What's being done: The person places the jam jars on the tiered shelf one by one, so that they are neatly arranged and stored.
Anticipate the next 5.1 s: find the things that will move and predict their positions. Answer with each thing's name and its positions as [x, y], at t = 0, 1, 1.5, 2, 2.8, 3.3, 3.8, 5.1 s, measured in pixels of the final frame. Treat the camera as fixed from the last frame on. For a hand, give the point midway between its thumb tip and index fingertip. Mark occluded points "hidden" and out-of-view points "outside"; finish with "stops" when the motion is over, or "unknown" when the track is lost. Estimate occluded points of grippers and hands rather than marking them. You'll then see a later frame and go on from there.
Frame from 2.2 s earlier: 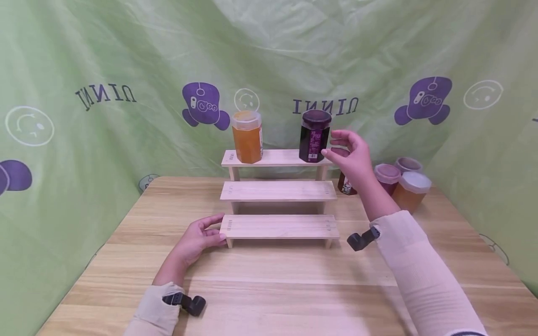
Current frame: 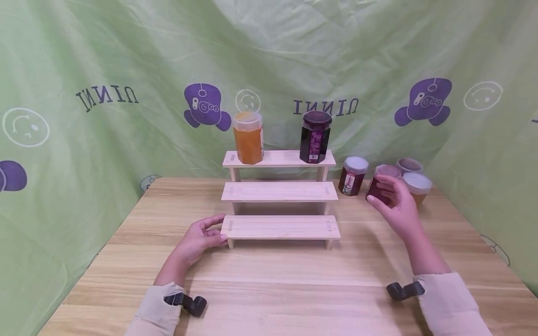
orange jam jar with white lid: [416, 189] [416, 189] [416, 189] [416, 189] [410, 194] [409, 195] [406, 199] [396, 199]
right hand: [376, 187] [417, 189] [428, 190] [426, 188] [420, 185] [421, 186] [418, 189] [407, 189]

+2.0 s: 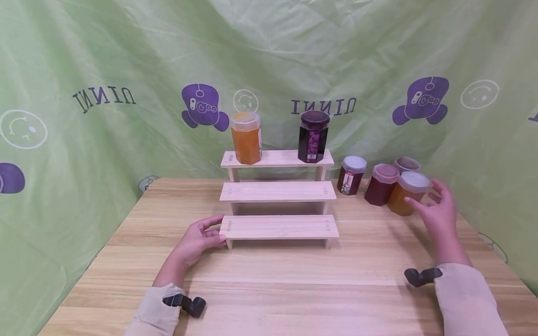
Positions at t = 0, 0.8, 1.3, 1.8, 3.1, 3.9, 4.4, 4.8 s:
orange jam jar with white lid: [408, 193] [408, 193] [408, 194] [404, 198] [394, 199] [387, 198] [384, 198] [379, 197]
right hand: [424, 186] [418, 183] [419, 184] [416, 188] [405, 188] [398, 188] [394, 187] [388, 186]

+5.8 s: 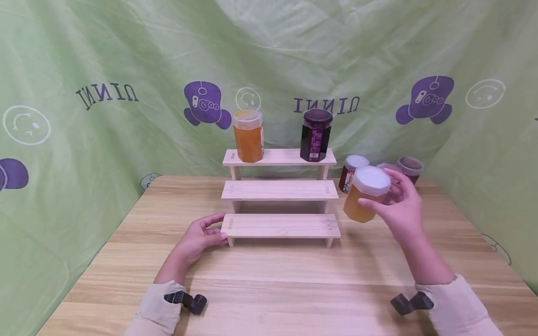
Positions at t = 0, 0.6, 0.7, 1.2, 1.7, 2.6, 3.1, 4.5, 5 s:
orange jam jar with white lid: [367, 195] [350, 193] [347, 193] [335, 190] [318, 187] [290, 185] [276, 183] [255, 173] [251, 172]
right hand: [374, 184] [358, 183] [355, 183] [341, 178] [323, 177] [292, 174] [277, 171] [254, 161] [250, 160]

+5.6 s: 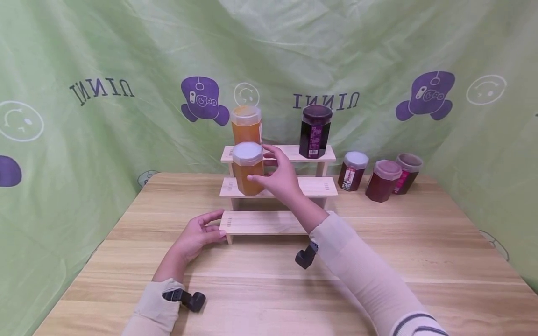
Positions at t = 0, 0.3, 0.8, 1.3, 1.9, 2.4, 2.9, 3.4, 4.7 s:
right hand: [255, 160] [262, 165] [272, 174] [284, 181] [298, 187] [314, 189] [330, 191] [349, 190] [385, 188]

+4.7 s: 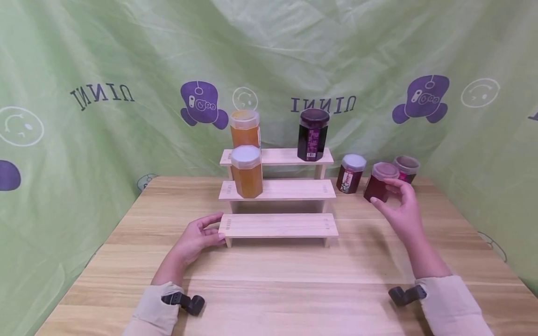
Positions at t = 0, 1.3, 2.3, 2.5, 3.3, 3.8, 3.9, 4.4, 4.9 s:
red jam jar with pink lid: [381, 183] [381, 183] [382, 184] [381, 184] [378, 187] [374, 190] [374, 191] [372, 193] [370, 195]
right hand: [383, 190] [395, 182] [391, 176] [390, 176] [387, 181] [383, 183] [383, 183] [382, 185] [380, 188]

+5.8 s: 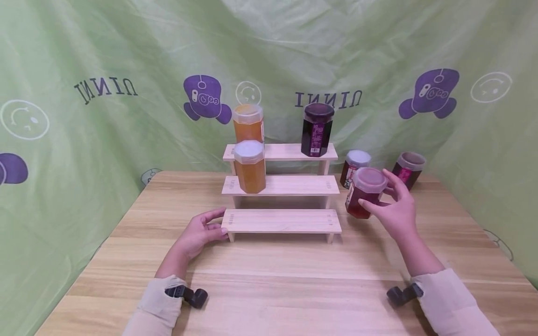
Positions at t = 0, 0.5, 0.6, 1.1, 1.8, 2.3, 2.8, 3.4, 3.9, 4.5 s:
red jam jar with pink lid: [366, 193] [361, 192] [360, 191] [358, 187] [351, 180] [341, 177] [332, 175] [324, 172] [320, 170] [318, 167]
right hand: [374, 186] [371, 185] [370, 184] [368, 179] [360, 170] [349, 168] [340, 165] [332, 162] [328, 160] [326, 158]

